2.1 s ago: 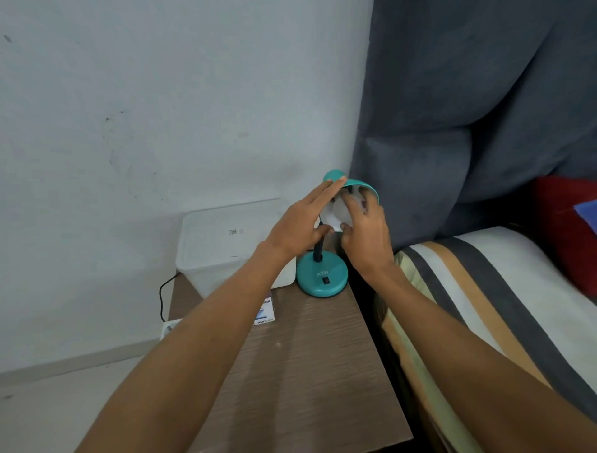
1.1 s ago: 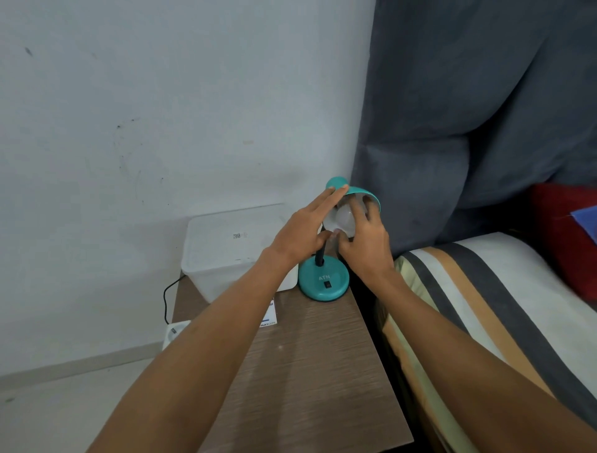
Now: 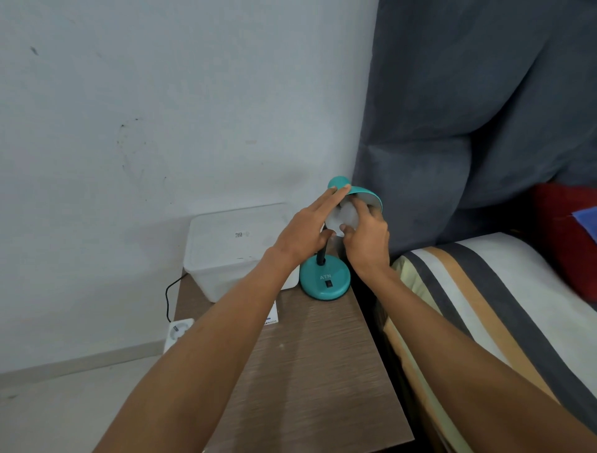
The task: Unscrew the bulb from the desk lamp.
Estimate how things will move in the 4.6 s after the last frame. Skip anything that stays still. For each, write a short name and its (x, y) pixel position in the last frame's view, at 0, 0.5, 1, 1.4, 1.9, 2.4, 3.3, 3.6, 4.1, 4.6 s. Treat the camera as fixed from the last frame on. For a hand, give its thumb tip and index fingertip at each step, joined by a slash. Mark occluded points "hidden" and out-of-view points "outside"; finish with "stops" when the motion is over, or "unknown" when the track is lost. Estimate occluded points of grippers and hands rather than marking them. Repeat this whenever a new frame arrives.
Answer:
white light bulb: (350, 215) (350, 213) (350, 213) (350, 213) (351, 213) (353, 213) (353, 212) (354, 212) (356, 213) (367, 226)
left hand: (332, 235)/(345, 187) (331, 237)/(346, 188) (331, 236)/(346, 188) (332, 235)/(346, 188) (331, 235)/(347, 188) (329, 236)/(347, 188) (330, 235)/(345, 190) (330, 235)/(346, 188) (330, 234)/(346, 188) (328, 251)/(327, 198)
right hand: (347, 225)/(351, 195) (345, 228)/(357, 201) (341, 222)/(358, 199) (341, 222)/(352, 197) (343, 223)/(354, 199) (344, 227)/(363, 200) (344, 226)/(362, 199) (345, 218)/(358, 198) (347, 225)/(365, 197) (359, 239)/(379, 213)

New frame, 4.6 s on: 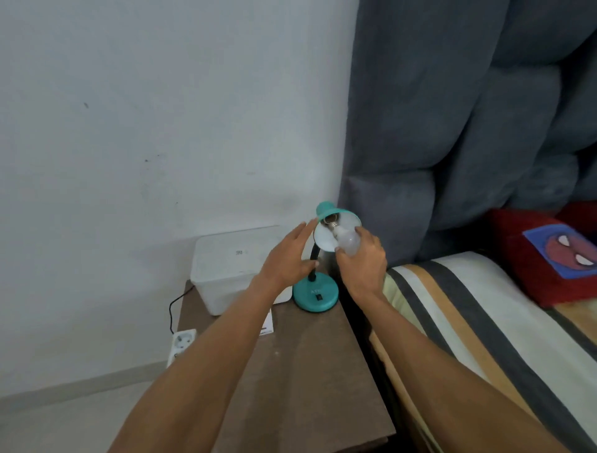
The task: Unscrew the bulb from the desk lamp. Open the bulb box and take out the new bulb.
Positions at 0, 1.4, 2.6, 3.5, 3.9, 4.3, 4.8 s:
white light bulb: (346, 238) (299, 327) (300, 338) stops
left hand: (317, 263)/(315, 218) (269, 321)/(245, 288) (265, 331)/(251, 299) (259, 332)/(243, 292) stops
right hand: (341, 250)/(357, 230) (298, 338)/(311, 315) (259, 313)/(254, 304) (259, 277)/(267, 280) (259, 310)/(263, 300) (258, 314)/(260, 301) (249, 306)/(254, 296)

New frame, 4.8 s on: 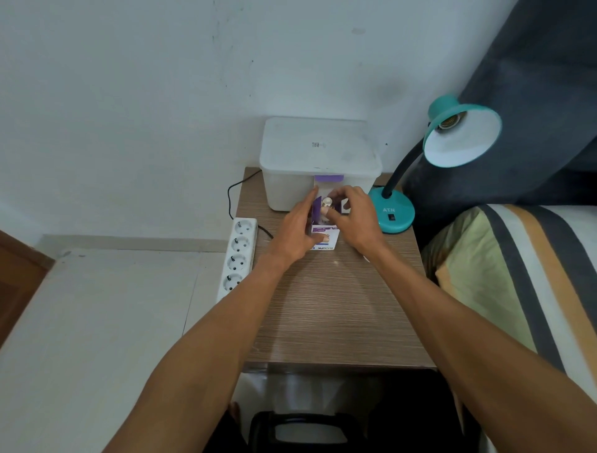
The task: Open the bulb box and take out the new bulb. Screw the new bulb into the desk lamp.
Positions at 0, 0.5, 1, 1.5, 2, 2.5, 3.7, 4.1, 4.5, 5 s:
white light bulb: (326, 210) (353, 219) (355, 236) (353, 239) (350, 238) (365, 233) (446, 184) (478, 143) (469, 138) (463, 136)
purple and white bulb box: (325, 227) (325, 226) (326, 225) (326, 226) (326, 226) (326, 214) (342, 226) stops
left hand: (327, 239)/(313, 188) (325, 239)/(313, 190) (324, 237)/(310, 186) (324, 239)/(323, 203) (325, 237)/(323, 202) (323, 222)/(320, 188) (330, 225)/(325, 170) (427, 184)/(444, 106) (428, 163)/(453, 104) (424, 164)/(453, 108)
right hand: (322, 209)/(329, 199) (344, 190)/(344, 186) (344, 203)/(342, 205) (331, 220)/(344, 211) (329, 220)/(343, 208) (364, 210)/(368, 204) (441, 179)/(447, 164) (457, 157)/(480, 139) (450, 152)/(480, 129) (450, 144)/(481, 121)

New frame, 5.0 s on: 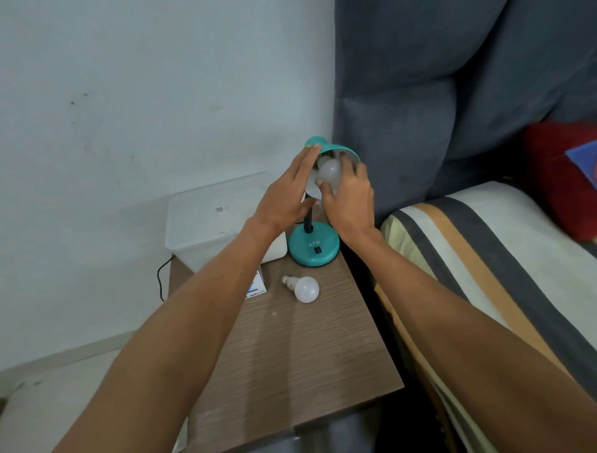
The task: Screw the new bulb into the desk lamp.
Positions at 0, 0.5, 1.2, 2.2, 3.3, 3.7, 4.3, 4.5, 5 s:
right hand: (321, 181)/(340, 154) (327, 169)/(347, 157) (319, 184)/(340, 156) (328, 169)/(345, 165) (322, 177)/(334, 155) (323, 175)/(338, 155) (315, 184)/(330, 157) (327, 167)/(344, 167) (324, 166)/(340, 167)

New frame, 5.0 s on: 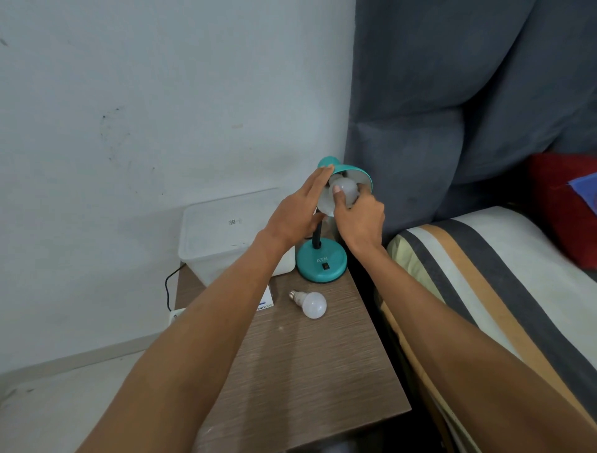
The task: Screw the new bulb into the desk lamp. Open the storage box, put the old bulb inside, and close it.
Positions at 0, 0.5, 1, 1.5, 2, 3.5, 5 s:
left hand: (325, 217)/(328, 171) (323, 218)/(329, 170) (324, 218)/(329, 170) (321, 218)/(329, 170) (322, 217)/(328, 169) (257, 226)/(232, 208) (208, 237)/(174, 216)
right hand: (339, 186)/(353, 187) (340, 187)/(357, 183) (339, 188)/(353, 174) (335, 190)/(353, 180) (337, 184)/(353, 177) (264, 210)/(270, 194) (253, 224)/(272, 198)

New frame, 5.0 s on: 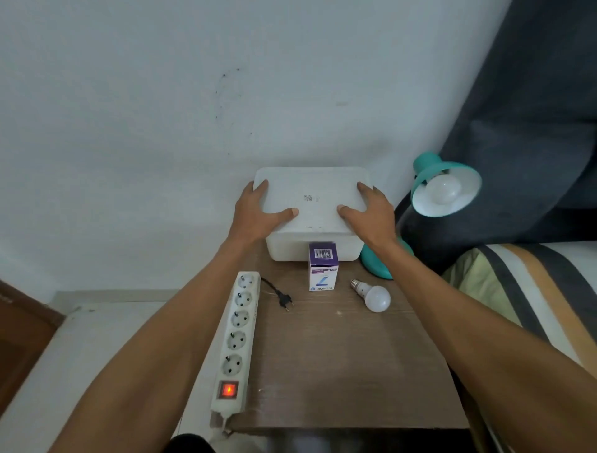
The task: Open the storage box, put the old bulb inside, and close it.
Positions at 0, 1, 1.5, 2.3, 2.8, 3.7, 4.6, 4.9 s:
white light bulb: (372, 295) (372, 295) (372, 295) (366, 289) (367, 263) (313, 215) (317, 222) (317, 222)
white storage box lid: (312, 199) (330, 373) stops
left hand: (297, 209)/(264, 182) (313, 389)/(272, 343) (312, 390)/(274, 345) (307, 218)/(265, 183) (309, 225)/(279, 194) (309, 224)/(275, 193) (305, 276)/(266, 242) (314, 357)/(273, 319)
right hand: (340, 205)/(361, 183) (360, 385)/(380, 355) (358, 384)/(378, 354) (356, 290)/(358, 270) (356, 262)/(356, 249) (308, 217)/(305, 206) (327, 234)/(330, 220) (351, 341)/(359, 321)

